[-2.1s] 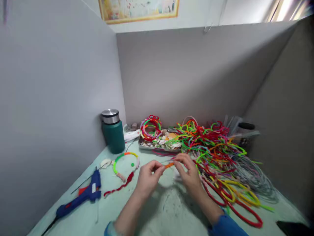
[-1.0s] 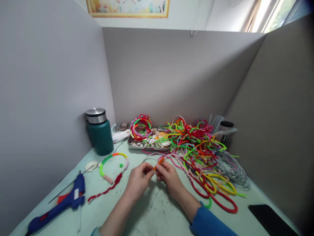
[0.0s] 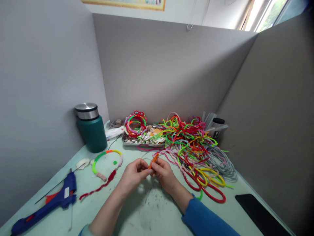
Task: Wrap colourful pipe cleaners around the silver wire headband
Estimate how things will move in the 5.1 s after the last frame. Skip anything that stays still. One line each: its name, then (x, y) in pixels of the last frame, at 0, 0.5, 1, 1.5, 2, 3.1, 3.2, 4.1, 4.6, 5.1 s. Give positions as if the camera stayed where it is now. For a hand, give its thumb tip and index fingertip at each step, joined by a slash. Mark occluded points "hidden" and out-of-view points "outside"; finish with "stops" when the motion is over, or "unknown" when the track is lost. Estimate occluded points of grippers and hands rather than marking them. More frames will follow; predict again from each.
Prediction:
silver wire headband with orange wrap: (151, 160) (151, 161) (151, 161) (151, 162) (149, 161) (153, 162) (153, 159) (148, 180) (149, 180) (151, 183)
left hand: (153, 170)/(148, 169) (152, 168)/(147, 170) (152, 168)/(150, 175) (151, 168)/(149, 176) (149, 167)/(148, 174) (150, 164)/(151, 166) (147, 161)/(148, 163) (140, 160)/(141, 161) (142, 160)/(142, 163) (145, 164)/(147, 168)
right hand: (152, 163)/(152, 167) (152, 163)/(151, 167) (156, 158)/(154, 160) (158, 156)/(154, 159) (156, 157)/(153, 157) (157, 157)/(155, 163) (158, 156)/(153, 164) (158, 157)/(158, 168) (163, 154)/(157, 161) (153, 161)/(150, 161)

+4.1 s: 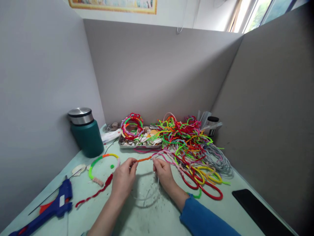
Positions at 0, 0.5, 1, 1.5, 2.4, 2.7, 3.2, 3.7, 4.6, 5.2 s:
silver wire headband with orange wrap: (146, 182) (147, 182) (148, 185) (147, 186) (147, 185) (149, 187) (148, 194) (148, 199) stops
hot pink pipe cleaner: (143, 152) (143, 152) (143, 152) (143, 152) (143, 152) (143, 152) (150, 150) (159, 146) (159, 155) (155, 150)
left hand: (137, 162)/(138, 164) (138, 162)/(140, 165) (142, 166)/(144, 170) (141, 167)/(143, 168) (141, 166)/(141, 172) (144, 167)/(143, 173) (147, 168)/(148, 171) (147, 175)/(149, 177) (147, 165)/(148, 170) (142, 160)/(145, 167)
right hand: (155, 158)/(155, 170) (160, 156)/(154, 162) (150, 163)/(147, 163) (149, 164)/(146, 164) (152, 165)/(151, 156) (155, 165)/(155, 164) (141, 156)/(138, 153) (169, 136)/(165, 135) (167, 141)/(165, 140) (147, 154)/(149, 159)

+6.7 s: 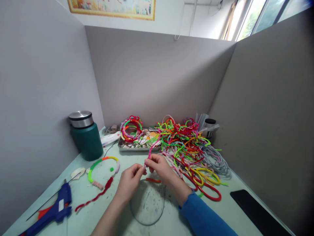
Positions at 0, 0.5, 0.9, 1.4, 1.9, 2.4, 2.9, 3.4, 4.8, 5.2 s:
hot pink pipe cleaner: (152, 149) (157, 148) (155, 153) (147, 163) (141, 176) (144, 177) (153, 171) (150, 158) (155, 149) (157, 148)
left hand: (145, 166)/(146, 173) (147, 168)/(145, 178) (150, 171)/(147, 182) (148, 169)/(146, 174) (147, 167)/(147, 172) (151, 172)/(150, 177) (152, 177)/(153, 181) (145, 165)/(146, 173) (145, 167)/(144, 171) (145, 169)/(142, 173)
right hand: (146, 161)/(148, 166) (147, 158)/(149, 161) (153, 152)/(153, 156) (145, 160)/(145, 163) (144, 162)/(143, 166) (151, 154)/(150, 156) (163, 146)/(162, 147) (148, 158)/(150, 165) (146, 162)/(146, 165) (145, 164)/(145, 167)

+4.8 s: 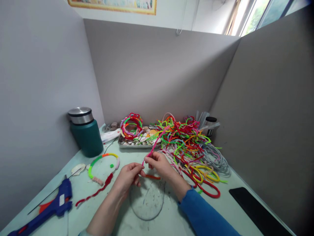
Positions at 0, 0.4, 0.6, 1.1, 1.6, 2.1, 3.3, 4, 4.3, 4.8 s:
silver wire headband with orange wrap: (147, 197) (147, 197) (147, 197) (147, 197) (147, 197) (148, 195) (149, 191) (152, 186) (153, 181) (152, 178)
hot pink pipe cleaner: (155, 146) (157, 146) (158, 146) (159, 147) (158, 147) (155, 146) (154, 147) (145, 153) (145, 153) (144, 165)
left hand: (145, 164)/(144, 168) (145, 165)/(142, 170) (146, 166)/(143, 171) (144, 172)/(141, 173) (139, 175)/(141, 177) (142, 171)/(144, 174) (146, 171)/(146, 175) (149, 170)/(151, 172) (148, 169)/(149, 172) (144, 166)/(143, 168)
right hand: (146, 159)/(146, 162) (145, 161)/(145, 164) (145, 161)/(146, 164) (147, 159)/(148, 164) (146, 161)/(148, 165) (146, 164)/(148, 167) (148, 165)/(149, 167) (147, 165)/(148, 169) (148, 163)/(144, 157) (147, 166)/(145, 167)

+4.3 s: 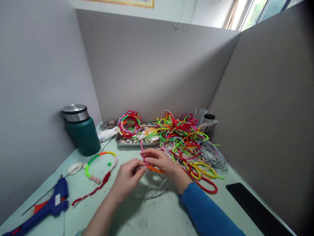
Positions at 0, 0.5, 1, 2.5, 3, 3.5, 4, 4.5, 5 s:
silver wire headband with orange wrap: (151, 179) (149, 176) (148, 174) (135, 171) (134, 170) (138, 174) (147, 180) stops
hot pink pipe cleaner: (142, 151) (141, 163) (143, 166) (135, 163) (136, 165) (139, 161) (145, 154) stops
left hand: (146, 167)/(147, 170) (141, 164)/(140, 166) (139, 160)/(139, 159) (132, 155)/(131, 156) (131, 154)/(130, 156) (137, 159)/(136, 161) (145, 164)/(145, 166) (144, 163)/(144, 167) (145, 166)/(145, 165)
right hand: (146, 161)/(142, 154) (145, 164)/(143, 165) (142, 165)/(142, 168) (138, 164)/(141, 169) (142, 169)/(142, 171) (141, 164)/(142, 167) (149, 152)/(146, 156) stops

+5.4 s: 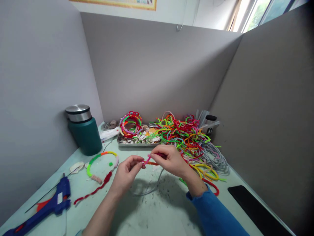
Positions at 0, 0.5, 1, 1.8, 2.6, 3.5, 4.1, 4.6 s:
hot pink pipe cleaner: (150, 157) (150, 157) (149, 157) (150, 155) (146, 142) (148, 143) (146, 140) (143, 138)
left hand: (143, 162)/(143, 160) (144, 162)/(144, 161) (143, 163)/(144, 165) (149, 168)/(147, 166) (140, 158)/(140, 162) (140, 159)/(139, 157) (140, 162)/(143, 154) (141, 161)/(142, 157)
right hand: (153, 155)/(151, 159) (155, 154)/(152, 158) (153, 156)/(150, 159) (154, 152)/(151, 155) (149, 156)/(149, 157) (142, 164)/(141, 163) (143, 163)/(144, 163) (147, 162)/(145, 162)

